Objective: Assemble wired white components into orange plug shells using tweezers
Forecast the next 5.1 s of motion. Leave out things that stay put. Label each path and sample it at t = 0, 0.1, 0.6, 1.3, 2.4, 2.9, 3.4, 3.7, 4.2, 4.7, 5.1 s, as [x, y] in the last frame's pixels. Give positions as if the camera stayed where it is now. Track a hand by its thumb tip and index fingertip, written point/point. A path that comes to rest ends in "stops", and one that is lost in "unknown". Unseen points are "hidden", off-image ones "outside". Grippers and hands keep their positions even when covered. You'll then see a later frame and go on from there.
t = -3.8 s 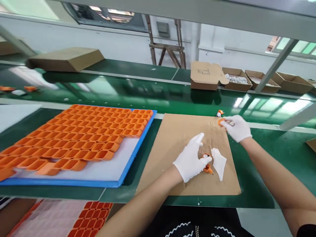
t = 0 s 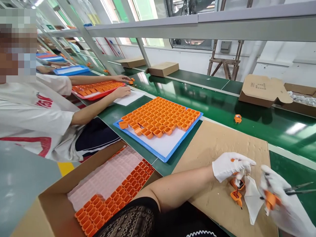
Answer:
metal tweezers: [299, 189] [285, 186] [266, 188] [277, 190] [280, 193] [270, 194] [256, 194] [256, 193] [257, 192] [267, 192] [257, 191]
wired white component with orange pronged cap: [270, 201] [255, 178] [248, 175] [256, 172] [275, 170] [269, 170] [263, 172] [264, 173] [261, 172] [264, 170] [257, 170]
orange plug shell: [234, 162] [236, 163] [234, 162] [234, 174] [245, 162] [247, 167] [246, 170] [246, 171] [240, 176] [239, 171] [240, 164]
left hand: [254, 169]/[258, 169] [256, 168]/[256, 168] [259, 175]/[251, 171] [255, 169]/[252, 170] [246, 153]/[251, 161] [255, 160]/[254, 174] [255, 166]/[247, 178] [255, 166]/[250, 175] [255, 176]/[245, 176] [253, 163]/[244, 171] [246, 151]/[246, 165]
right hand: [261, 180]/[254, 170] [256, 177]/[257, 168] [251, 179]/[252, 163] [257, 180]/[256, 171] [263, 179]/[267, 164] [262, 182]/[263, 162] [260, 183]/[254, 165] [260, 182]/[255, 166] [257, 182]/[251, 167] [261, 182]/[257, 165] [256, 182]/[253, 167]

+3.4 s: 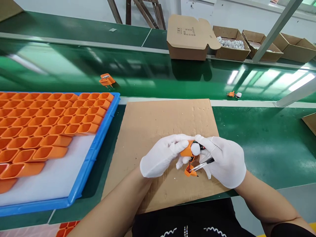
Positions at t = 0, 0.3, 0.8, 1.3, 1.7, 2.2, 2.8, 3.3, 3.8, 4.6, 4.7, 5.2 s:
metal tweezers: [202, 165] [202, 165] [204, 161] [211, 157] [203, 161] [200, 163] [191, 164] [182, 118] [176, 89] [202, 160] [202, 154] [216, 136]
wired white component with orange pronged cap: [197, 149] [196, 150] [197, 147] [198, 145] [195, 148] [193, 147] [194, 147] [185, 136] [172, 138] [193, 131] [197, 130] [195, 139]
orange plug shell: [187, 149] [188, 149] [185, 156] [182, 152] [181, 144] [185, 146] [187, 147] [177, 138] [161, 134] [185, 139] [188, 139] [193, 144]
wired white component with orange pronged cap: [235, 95] [235, 95] [235, 95] [235, 95] [235, 95] [235, 95] [235, 95] [235, 95] [168, 90] hidden hidden hidden
left hand: [193, 140]/[192, 154] [193, 140]/[195, 147] [199, 147]/[191, 152] [192, 137]/[190, 146] [181, 126]/[191, 139] [188, 134]/[195, 142] [195, 138]/[197, 142] [179, 126]/[187, 133] [153, 119]/[168, 125] [180, 130]/[190, 124] [182, 131]/[194, 125] [189, 138]/[198, 137]
right hand: [206, 150]/[195, 137] [205, 149]/[196, 138] [203, 149]/[194, 140] [206, 148]/[197, 136] [203, 150]/[194, 139] [202, 148]/[195, 138] [203, 152]/[194, 141] [190, 135]/[183, 129] [168, 91]/[174, 91] [191, 148]/[190, 130] [191, 145]/[188, 132] [198, 139]/[193, 140]

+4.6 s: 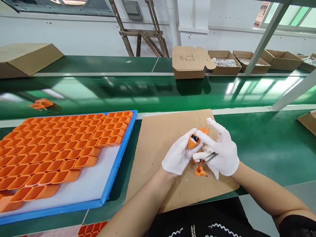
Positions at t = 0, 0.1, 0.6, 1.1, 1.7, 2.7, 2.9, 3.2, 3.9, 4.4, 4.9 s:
metal tweezers: [208, 157] [208, 153] [219, 138] [220, 152] [219, 150] [226, 143] [224, 139] [224, 139] [223, 135] [222, 132] [225, 131]
wired white component with orange pronged cap: [199, 135] [202, 134] [201, 142] [201, 140] [211, 151] [186, 138] [141, 118] [155, 128] [174, 143] [163, 125] [167, 125]
orange plug shell: [193, 142] [196, 142] [200, 146] [192, 146] [199, 160] [177, 144] [139, 142] [144, 147] [168, 146] [160, 139] [178, 141]
left hand: [189, 134]/[196, 130] [191, 134]/[200, 130] [196, 140]/[204, 141] [198, 153]/[198, 137] [208, 164]/[209, 156] [186, 143]/[185, 140] [140, 132]/[161, 136] [130, 138]/[150, 143] [175, 143]/[176, 142] [157, 134]/[165, 136] [175, 139]/[175, 134]
right hand: [199, 149]/[197, 134] [198, 147]/[196, 135] [204, 140]/[200, 143] [202, 150]/[203, 130] [203, 156]/[197, 153] [214, 142]/[208, 135] [213, 132]/[207, 131] [213, 131]/[206, 131] [209, 137]/[208, 134] [209, 133]/[207, 131] [213, 128]/[208, 129]

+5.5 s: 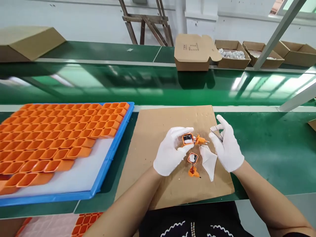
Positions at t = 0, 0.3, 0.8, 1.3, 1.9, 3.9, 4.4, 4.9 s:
metal tweezers: [219, 130] [208, 142] [206, 145] [204, 148] [204, 149] hidden hidden [218, 135]
wired white component with orange pronged cap: [196, 140] [198, 149] [199, 154] [203, 156] [203, 158] [127, 101] stops
orange plug shell: [188, 140] [191, 142] [193, 145] [197, 147] [198, 149] [113, 108] stops
orange plug shell: hidden hidden hidden hidden hidden hidden [105, 133] [116, 122]
left hand: [192, 145]/[191, 131] [190, 152]/[193, 140] [188, 150]/[194, 143] [190, 152]/[197, 146] [191, 154]/[197, 147] [149, 107]/[146, 103] [118, 133]/[112, 131] [118, 115]/[124, 120]
right hand: [213, 134]/[216, 119] [209, 144]/[202, 139] [212, 144]/[199, 139] [213, 148]/[198, 142] [210, 149]/[198, 143] unknown

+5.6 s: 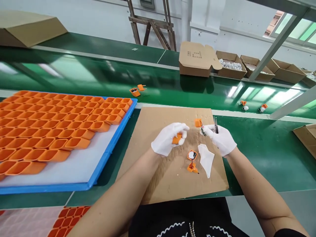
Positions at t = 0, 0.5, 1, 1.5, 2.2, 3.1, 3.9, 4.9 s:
metal tweezers: [216, 126] [210, 141] [210, 154] [220, 144] [215, 148] [221, 140] [221, 147] [218, 151]
wired white component with orange pronged cap: [201, 127] [195, 136] [193, 147] [194, 145] [199, 146] [207, 135] [207, 140] [204, 141]
orange plug shell: [177, 138] [184, 147] [184, 151] [182, 151] [185, 153] [189, 138] [192, 139] [192, 139]
left hand: [188, 127]/[188, 130] [196, 131]/[192, 142] [197, 137]/[191, 150] [194, 131]/[188, 153] [203, 139]/[194, 154] [197, 146]/[190, 125] [190, 133]/[195, 134] [197, 148]/[197, 134]
right hand: [201, 128]/[201, 131] [189, 151]/[196, 129] [198, 145]/[193, 138] [200, 146]/[198, 128] [196, 147]/[194, 134] [206, 137]/[205, 125] [206, 143]/[207, 128] [205, 145]/[207, 130]

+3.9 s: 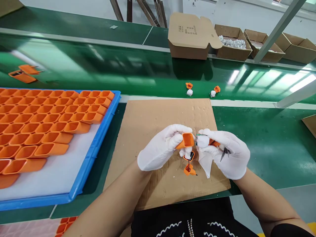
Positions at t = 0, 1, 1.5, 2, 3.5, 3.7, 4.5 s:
metal tweezers: [224, 154] [219, 158] [213, 161] hidden hidden [191, 120] [191, 164]
wired white component with orange pronged cap: [205, 141] [202, 142] [199, 143] [199, 144] [165, 139] [171, 134] [193, 137]
orange plug shell: [186, 141] [186, 141] [187, 143] [190, 144] [152, 132] [156, 130] [182, 139]
left hand: [183, 135]/[190, 133] [192, 152]/[192, 135] [193, 154]/[193, 135] [195, 157]/[195, 137] [151, 146]/[157, 122] [164, 144]/[159, 122] [191, 151]/[186, 133]
right hand: [203, 145]/[204, 130] [203, 148]/[204, 133] [203, 137]/[191, 152] unknown

